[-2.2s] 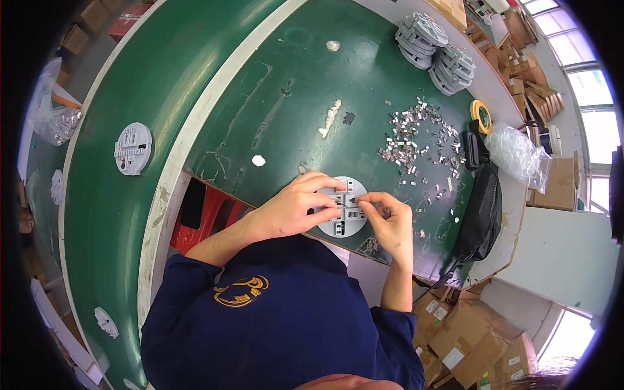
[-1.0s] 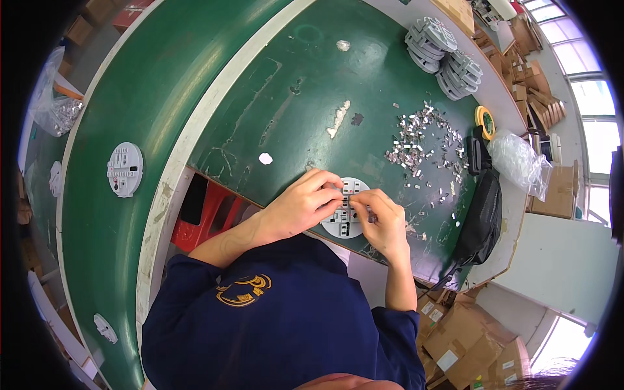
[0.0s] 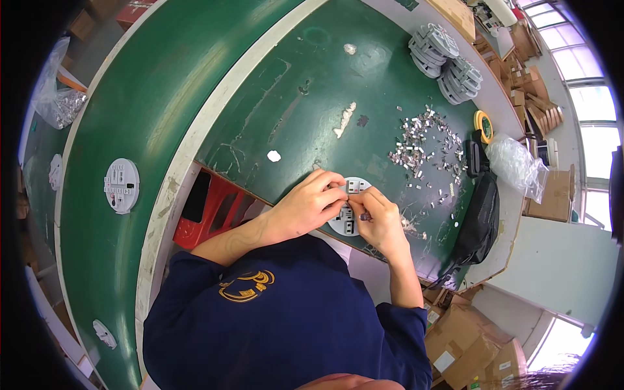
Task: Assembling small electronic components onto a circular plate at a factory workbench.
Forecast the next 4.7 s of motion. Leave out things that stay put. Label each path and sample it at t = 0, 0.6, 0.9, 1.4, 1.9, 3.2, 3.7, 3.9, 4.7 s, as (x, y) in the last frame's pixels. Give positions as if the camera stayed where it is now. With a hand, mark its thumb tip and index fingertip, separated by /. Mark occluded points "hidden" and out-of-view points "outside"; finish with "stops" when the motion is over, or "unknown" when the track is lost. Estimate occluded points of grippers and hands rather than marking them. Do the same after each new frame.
small purple-handled tool: (366, 216) (414, 206) (417, 208) (421, 210) (424, 212) (378, 236) (373, 238) (374, 235) hidden
left hand: (339, 205)/(341, 200) (350, 240)/(357, 178) (349, 240)/(357, 179) (348, 241)/(356, 179) (347, 240)/(355, 178) (352, 210)/(355, 204) (352, 210)/(354, 204) (351, 210)/(354, 204) (346, 205)/(348, 198)
right hand: (353, 203)/(352, 199) (411, 183)/(394, 213) (411, 181)/(391, 209) (395, 194)/(376, 216) (424, 192)/(422, 196) (363, 215)/(369, 213) (360, 216)/(367, 215) (361, 214)/(368, 213) (361, 208)/(359, 203)

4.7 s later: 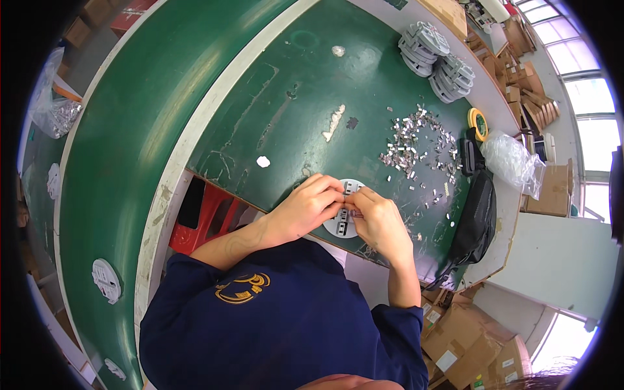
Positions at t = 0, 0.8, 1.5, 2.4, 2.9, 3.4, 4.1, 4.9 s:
round gray plastic plate: (345, 208) (348, 207) (304, 149) (152, 98) stops
round gray plastic plate: hidden hidden outside outside (376, 18) (367, 206) (364, 202) (354, 199)
small purple-handled tool: hidden hidden hidden hidden (394, 187) (402, 202) (392, 217) (386, 211)
left hand: (340, 207)/(341, 199) (342, 237)/(356, 181) (304, 185)/(292, 116) (271, 0)/outside (344, 42)/(341, 34) (318, 216)/(334, 197) (343, 206)/(345, 199) (346, 204)/(348, 199)
right hand: (355, 210)/(353, 204) (406, 203)/(382, 228) (434, 219)/(410, 236) (407, 200)/(396, 211) (388, 182)/(391, 179) (397, 196)/(398, 188) (367, 206)/(368, 199) (362, 204)/(362, 197)

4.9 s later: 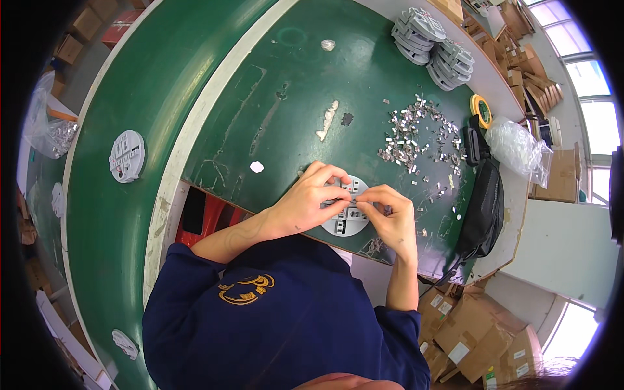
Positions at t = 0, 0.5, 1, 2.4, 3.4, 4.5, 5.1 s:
small purple-handled tool: (386, 210) (365, 217) (366, 210) hidden (388, 216) (378, 220) (367, 210)
left hand: (344, 205)/(346, 200) (335, 201)/(336, 195) (336, 203)/(338, 196) (338, 234)/(341, 174) (342, 205)/(343, 199) (343, 206)/(342, 199) (336, 202)/(335, 197)
right hand: (361, 204)/(360, 197) (350, 201)/(349, 197) (350, 201)/(348, 194) (412, 181)/(399, 188) (363, 204)/(364, 199) (358, 207)/(360, 202) (352, 202)/(353, 196)

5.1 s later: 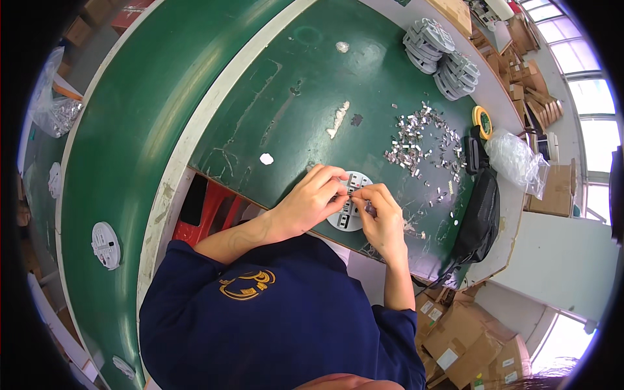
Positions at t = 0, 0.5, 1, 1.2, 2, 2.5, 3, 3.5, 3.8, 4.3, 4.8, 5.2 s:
round gray plastic plate: (349, 201) (349, 199) (348, 201) (350, 201) (351, 199) (211, 45) (174, 57) stops
round gray plastic plate: hidden hidden hidden hidden hidden outside outside outside outside (405, 109) (364, 204) (358, 208)
small purple-handled tool: (371, 209) (362, 204) hidden hidden hidden (424, 235) (423, 226) (404, 194) (394, 178) (396, 200) (409, 207) (400, 223)
left hand: (341, 199)/(341, 194) (339, 198)/(338, 192) (342, 208)/(343, 185) (345, 229)/(354, 172) (343, 231)/(353, 170) (245, 65)/(197, 38) (308, 38)/(300, 17) outside outside (342, 139)/(346, 131) (328, 228)/(345, 207) (325, 225)/(350, 195)
right hand: (357, 200)/(358, 194) (354, 197)/(354, 191) (367, 191)/(368, 200) (415, 193)/(396, 219) (389, 190)/(370, 214) (419, 207)/(402, 232) (418, 198)/(404, 224) (426, 176)/(425, 171) (396, 172)/(398, 159) (388, 191)/(392, 185) (393, 194)/(395, 190) (374, 214)/(374, 209)

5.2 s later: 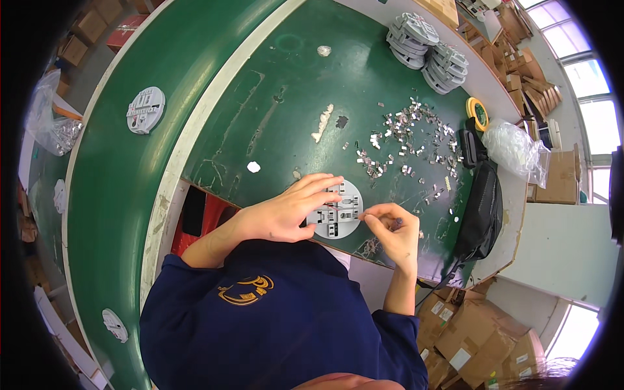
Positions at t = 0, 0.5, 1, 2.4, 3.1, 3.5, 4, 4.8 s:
round gray plastic plate: (334, 209) (329, 210) (323, 208) (316, 204) (317, 210) (315, 205) stops
small purple-handled tool: (394, 223) (377, 217) (375, 214) (350, 228) (401, 202) (375, 213) (376, 218) (377, 225)
left hand: (317, 230)/(340, 198) (331, 216)/(336, 208) (332, 215)/(336, 211) (325, 208)/(327, 202) (335, 243)/(334, 184) (334, 242)/(333, 183) (333, 238)/(332, 178) (334, 211)/(336, 204)
right hand: (366, 216)/(367, 211) (353, 212)/(353, 209) (350, 210)/(347, 207) (340, 209)/(338, 204) (394, 181)/(378, 213) (364, 183)/(353, 213) (352, 146)/(351, 138) (353, 212)/(354, 204)

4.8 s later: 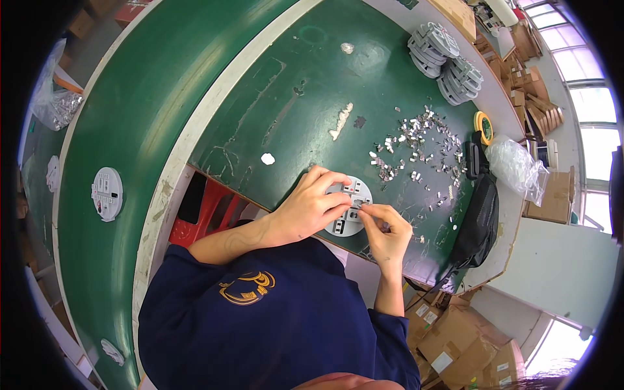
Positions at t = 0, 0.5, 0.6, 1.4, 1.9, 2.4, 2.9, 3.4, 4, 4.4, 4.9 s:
round gray plastic plate: (346, 206) (345, 205) (345, 205) (344, 204) (343, 204) (342, 206) (344, 205) (343, 205) (341, 207) (192, 48) (182, 57)
small purple-handled tool: (384, 227) (377, 230) (377, 230) (359, 220) (354, 215) (354, 216) (375, 220) (400, 226) hidden hidden hidden
right hand: (361, 212)/(364, 205) (356, 213)/(360, 209) (357, 214)/(361, 209) (353, 207)/(353, 201) (352, 207)/(349, 200) (351, 207)/(351, 204) (415, 199)/(388, 227) (400, 201)/(376, 226) (433, 212)/(410, 229) (432, 208)/(412, 226) (418, 215)/(402, 230)

